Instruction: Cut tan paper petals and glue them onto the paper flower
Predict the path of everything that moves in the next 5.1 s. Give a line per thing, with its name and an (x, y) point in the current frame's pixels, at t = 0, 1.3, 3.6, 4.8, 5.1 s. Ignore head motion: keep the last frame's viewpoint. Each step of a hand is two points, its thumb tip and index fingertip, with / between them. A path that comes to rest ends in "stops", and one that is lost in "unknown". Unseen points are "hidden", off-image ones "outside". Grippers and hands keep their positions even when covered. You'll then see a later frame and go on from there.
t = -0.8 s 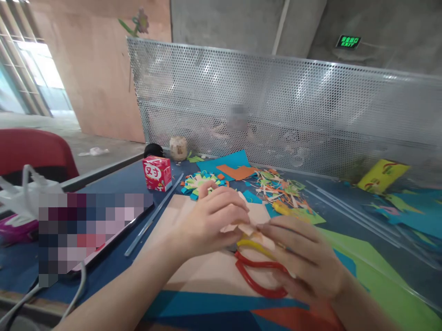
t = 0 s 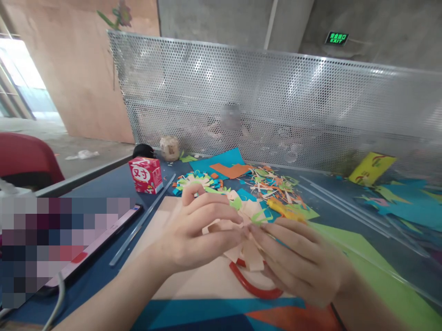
tan paper flower with orange center: (247, 230) (238, 227) (236, 224) (230, 238) (230, 238)
left hand: (238, 227)/(239, 237) (235, 214)/(236, 214) (236, 220)/(233, 213) (240, 214)/(238, 200) (247, 224)/(239, 198)
right hand: (269, 263)/(263, 258) (268, 241)/(249, 238) (258, 222)/(246, 230) (254, 208)/(246, 202) (248, 224)/(231, 210)

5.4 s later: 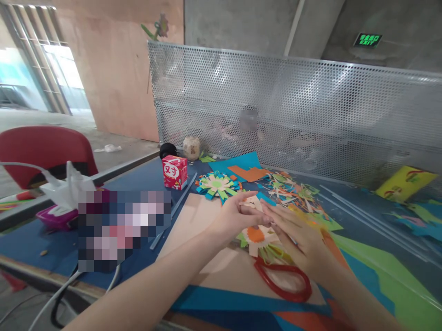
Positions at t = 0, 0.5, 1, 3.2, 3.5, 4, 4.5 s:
tan paper flower with orange center: (256, 235) (256, 235) (256, 235) (252, 233) (264, 229) (267, 227) (264, 221)
left hand: (274, 219)/(259, 193) (277, 218)/(261, 181) (282, 232)/(272, 187) outside (258, 200)/(247, 172) (276, 210)/(268, 216) (267, 207)/(259, 209)
right hand: (276, 231)/(263, 208) (283, 223)/(273, 197) (282, 227)/(278, 201) (263, 227)/(266, 226) (275, 215)/(277, 213) (279, 214)/(279, 212) (276, 225)/(280, 221)

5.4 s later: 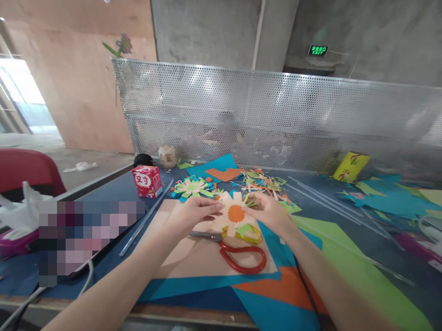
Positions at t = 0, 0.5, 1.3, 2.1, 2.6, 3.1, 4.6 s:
tan paper flower with orange center: (235, 213) (236, 213) (231, 206) (295, 168) (255, 192) (256, 191) (239, 199)
left hand: (224, 205)/(223, 208) (222, 206)/(221, 208) (225, 205)/(221, 204) (203, 186)/(200, 184) (221, 223)/(222, 220) unknown
right hand: (242, 208)/(244, 204) (243, 208)/(244, 204) (236, 213)/(240, 209) (295, 176)/(300, 173) (259, 192)/(267, 187) (262, 191)/(269, 187) (244, 201)/(249, 195)

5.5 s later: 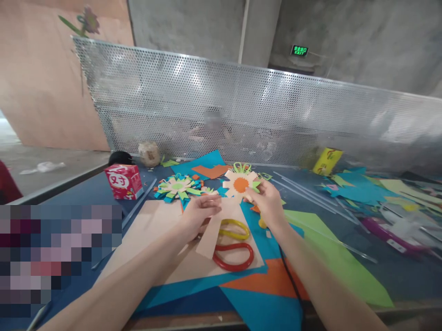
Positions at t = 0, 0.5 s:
tan paper strip: (211, 234) (207, 209)
left hand: (223, 208)/(220, 197) (204, 187)/(201, 183)
right hand: (245, 188)/(249, 185) (216, 209)/(217, 207)

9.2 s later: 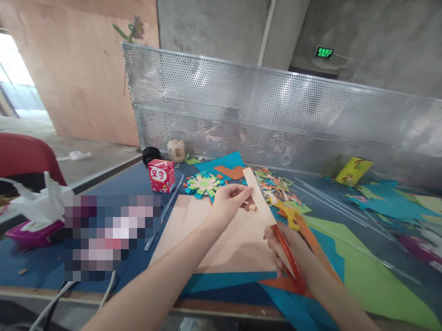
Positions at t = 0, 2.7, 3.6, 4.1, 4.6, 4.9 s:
scissors with red and yellow handles: (278, 236) (247, 232) stops
tan paper strip: (257, 195) (226, 176) (229, 179) (229, 179) (233, 186) (231, 181)
left hand: (253, 188)/(254, 194) (222, 173)/(221, 176) (228, 176)/(227, 179) (228, 176)/(227, 179) (232, 183)/(230, 185) (237, 186)/(233, 188)
right hand: (262, 226)/(268, 238) (271, 228)/(254, 221) (273, 226)/(261, 229) (274, 212)/(267, 215) unknown

